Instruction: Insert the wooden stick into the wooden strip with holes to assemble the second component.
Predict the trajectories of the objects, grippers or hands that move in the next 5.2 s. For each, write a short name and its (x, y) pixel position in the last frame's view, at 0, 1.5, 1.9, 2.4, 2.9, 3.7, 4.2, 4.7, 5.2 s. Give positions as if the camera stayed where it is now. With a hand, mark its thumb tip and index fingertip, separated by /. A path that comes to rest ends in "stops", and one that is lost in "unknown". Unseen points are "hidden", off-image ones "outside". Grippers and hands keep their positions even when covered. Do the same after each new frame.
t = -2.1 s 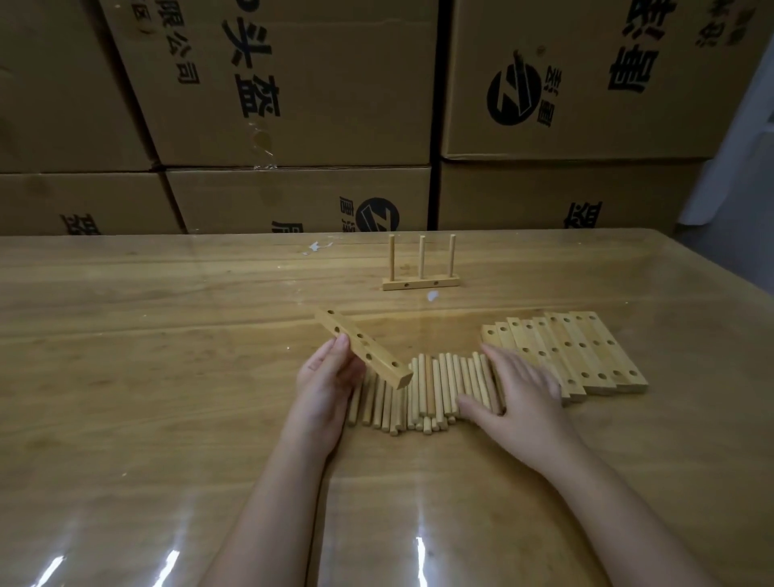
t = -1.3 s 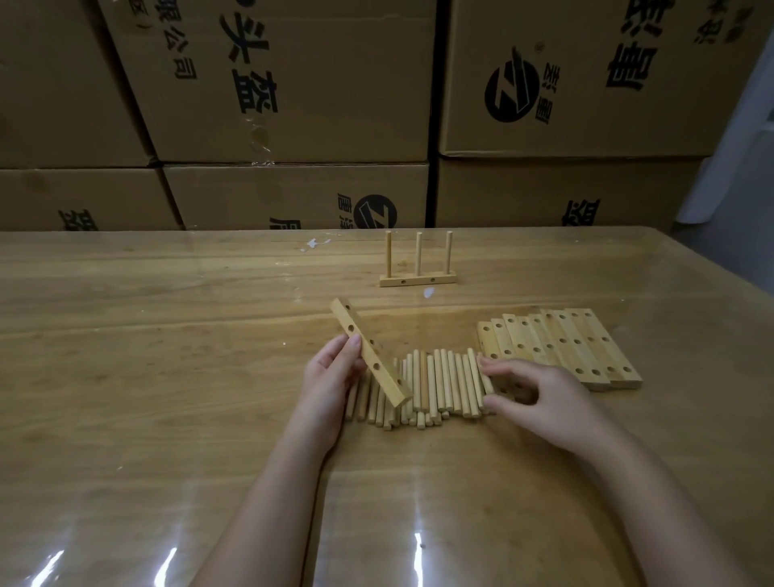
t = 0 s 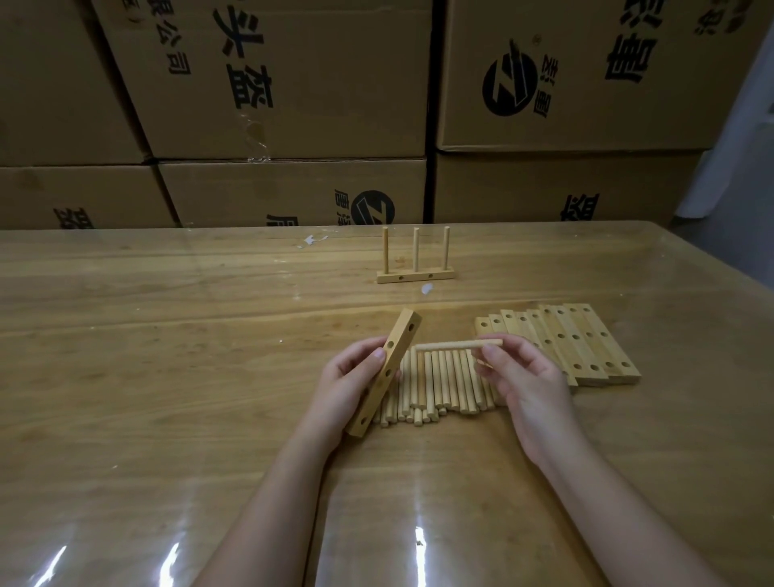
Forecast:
wooden strip with holes: (385, 373) (417, 386) (416, 389) (421, 392) (424, 395) (423, 393) (396, 377) stops
wooden stick: (458, 345) (475, 357) (477, 349) (481, 352) (483, 356) (490, 358) (462, 331) (467, 338) (468, 340)
left hand: (385, 353)/(396, 337) (420, 358)/(438, 347) (425, 367)/(430, 350) (427, 373)/(430, 353) (432, 378)/(438, 356) (433, 372)/(437, 350) (400, 352)/(404, 338) (406, 356)/(413, 339) (407, 357)/(416, 343)
right hand: (484, 352)/(478, 338) (471, 363)/(465, 346) (477, 357)/(471, 343) (477, 357)/(475, 344) (476, 359)/(472, 344) (473, 356)/(472, 340) (499, 343)/(497, 337) (499, 346)/(492, 364) (502, 348)/(495, 365)

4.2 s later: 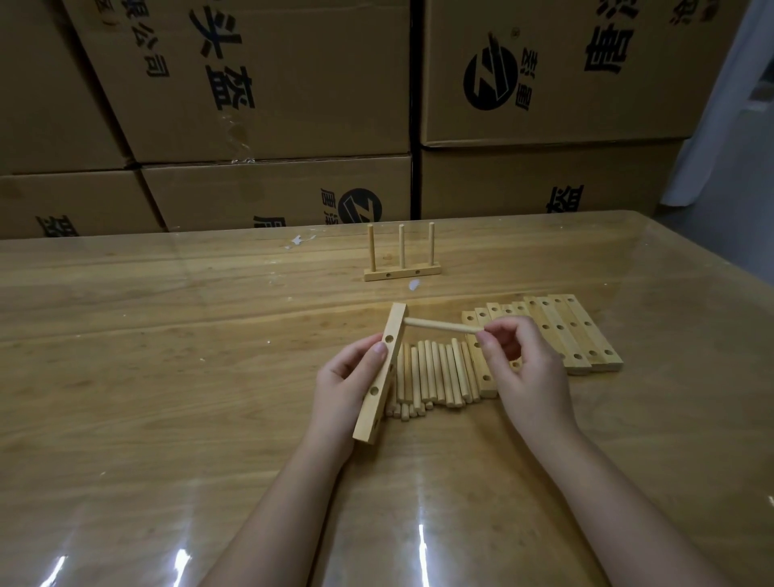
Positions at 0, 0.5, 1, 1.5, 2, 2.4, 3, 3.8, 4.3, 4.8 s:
wooden strip with holes: (381, 373) (385, 373) (384, 376) (384, 378) (375, 368) (378, 369) (383, 366) (394, 364) (395, 364) (402, 366)
wooden stick: (445, 326) (451, 332) (451, 334) (451, 334) (436, 318) (441, 324) (422, 299) (416, 291) (432, 297) (440, 302)
wooden stick: hidden hidden hidden hidden (460, 367) (459, 367) (454, 340) (445, 378) (432, 369) (442, 360)
left hand: (384, 349)/(389, 335) (389, 352)/(396, 335) (390, 353)/(400, 339) (390, 354)/(397, 341) (377, 344)/(389, 335) (382, 345)/(394, 337) (380, 345)/(394, 336) (386, 352)/(394, 339) (389, 362)/(398, 342) (396, 363)/(401, 346)
right hand: (481, 335)/(480, 330) (482, 339)/(476, 357) (484, 340)/(478, 358) (483, 337)/(480, 360) (459, 388)/(447, 336) (461, 393)/(446, 352) (480, 337)/(474, 332) (425, 380)/(413, 366) (430, 374)/(412, 348) (443, 363)/(428, 350)

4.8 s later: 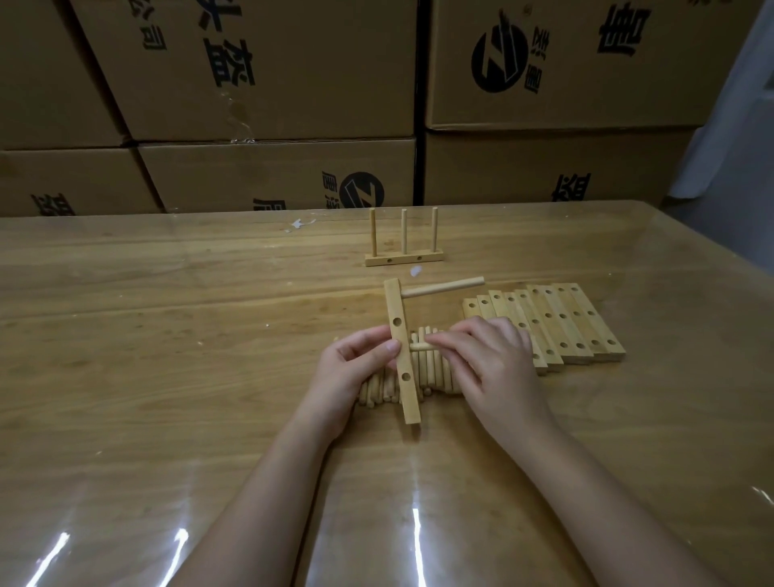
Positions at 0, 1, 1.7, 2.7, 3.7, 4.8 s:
wooden strip with holes: (403, 351) (395, 345) (396, 347) (382, 337) (382, 333) (382, 327)
wooden stick: (443, 287) (430, 277) (432, 281) (409, 267) (396, 259) (360, 258)
wooden stick: (444, 346) (445, 329) (445, 332) (426, 312) (420, 299) (406, 289)
left hand: (397, 348)/(401, 331) (390, 341)/(401, 330) (391, 340)/(401, 325) (379, 331)/(392, 323) (375, 330)/(386, 322) (377, 332)/(377, 315)
right hand: (445, 349)/(430, 336) (488, 318)/(474, 307) (482, 317)/(473, 320) (444, 369)/(452, 323) (496, 324)/(484, 313) (489, 316)/(474, 315)

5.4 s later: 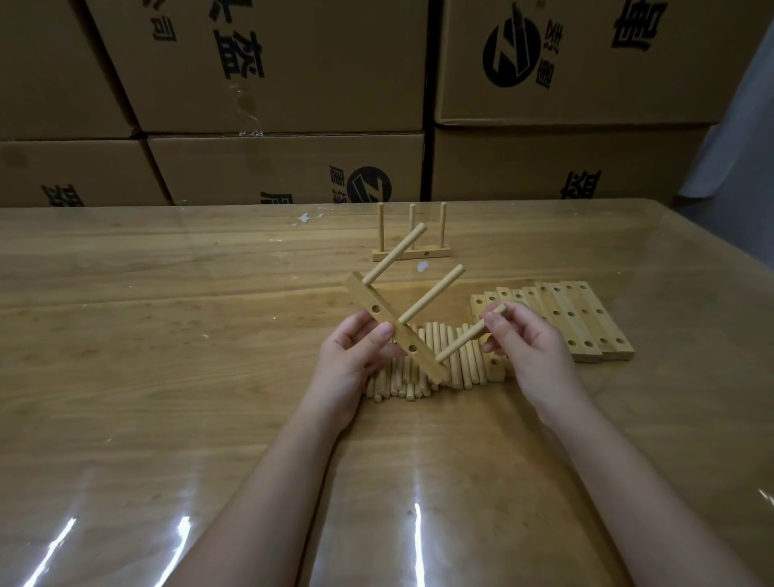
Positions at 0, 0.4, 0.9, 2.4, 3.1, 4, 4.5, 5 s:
wooden strip with holes: (395, 328) (395, 329) (393, 326) (389, 322) (409, 322) (430, 306) (414, 281) (413, 258)
wooden stick: (394, 253) (393, 253) (379, 252) (363, 252) (366, 268) (388, 262) (380, 248) (383, 236)
wooden stick: (432, 294) (430, 293) (422, 286) (412, 279) (417, 274) (438, 266) (416, 248) (415, 232)
wooden stick: (472, 332) (469, 333) (468, 320) (463, 306) (468, 281) (488, 267) (451, 248) (445, 227)
left hand: (390, 331)/(383, 318) (390, 331)/(393, 316) (392, 326)/(390, 318) (384, 328)/(382, 314) (370, 315)/(380, 306) (379, 307)/(378, 286) (376, 280)/(370, 270) (382, 263)/(372, 257)
right hand: (488, 315)/(477, 320) (480, 318)/(472, 325) (467, 325)/(459, 315) (448, 342)/(452, 321) (476, 326)/(478, 309) (501, 321)/(501, 307) (490, 331)/(486, 325) (488, 333)/(484, 325)

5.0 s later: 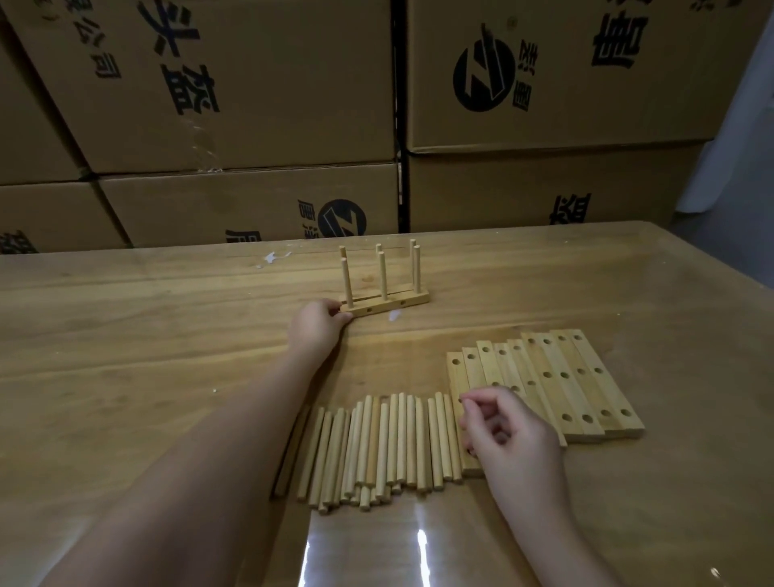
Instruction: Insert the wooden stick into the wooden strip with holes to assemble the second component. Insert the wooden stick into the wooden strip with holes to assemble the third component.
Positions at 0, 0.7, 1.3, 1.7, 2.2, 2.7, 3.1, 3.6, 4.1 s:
wooden strip with holes: (607, 381) (607, 381) (607, 381) (607, 381) (607, 381) (624, 368) (416, 385) (347, 407) (292, 401)
left hand: (348, 311)/(339, 303) (352, 299)/(334, 289) (339, 314)/(336, 300) (291, 392)/(303, 377) (294, 403)/(307, 397) (302, 402)/(318, 398) (350, 423)/(355, 416) (334, 409)/(344, 399) (288, 382)/(308, 395)
right hand: (463, 412)/(456, 405) (462, 417)/(454, 408) (462, 413)/(455, 407) (473, 408)/(465, 398) (588, 403)/(588, 388) (628, 386)/(630, 365) (442, 406)/(457, 388) (360, 459)/(389, 449) (379, 460)/(393, 408)

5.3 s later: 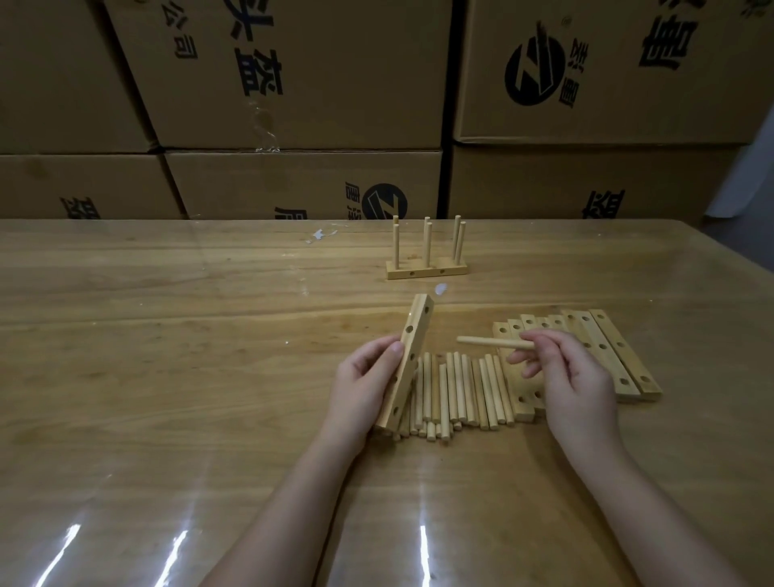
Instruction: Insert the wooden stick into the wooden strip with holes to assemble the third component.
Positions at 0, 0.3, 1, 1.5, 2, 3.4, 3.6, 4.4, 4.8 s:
wooden strip with holes: (405, 364) (416, 367) (418, 373) (417, 373) (418, 371) (419, 378) (418, 375) (423, 379) (423, 381)
wooden stick: (497, 343) (481, 338) (492, 335) (488, 338) (485, 341) (488, 346) (489, 347) (489, 353) (490, 356)
left hand: (402, 345)/(412, 334) (405, 351)/(425, 343) (411, 354)/(432, 345) (411, 352)/(429, 336) (419, 352)/(428, 331) (424, 360)/(431, 336) (421, 358)/(428, 337) (432, 362)/(439, 338) (430, 366)/(437, 342)
right hand: (541, 339)/(518, 335) (523, 339)/(503, 332) (534, 342)/(517, 327) (520, 352)/(505, 331) (504, 357)/(496, 334) (506, 355)/(496, 344) (501, 357)/(498, 334) (501, 360)/(490, 364) (506, 357)/(496, 380)

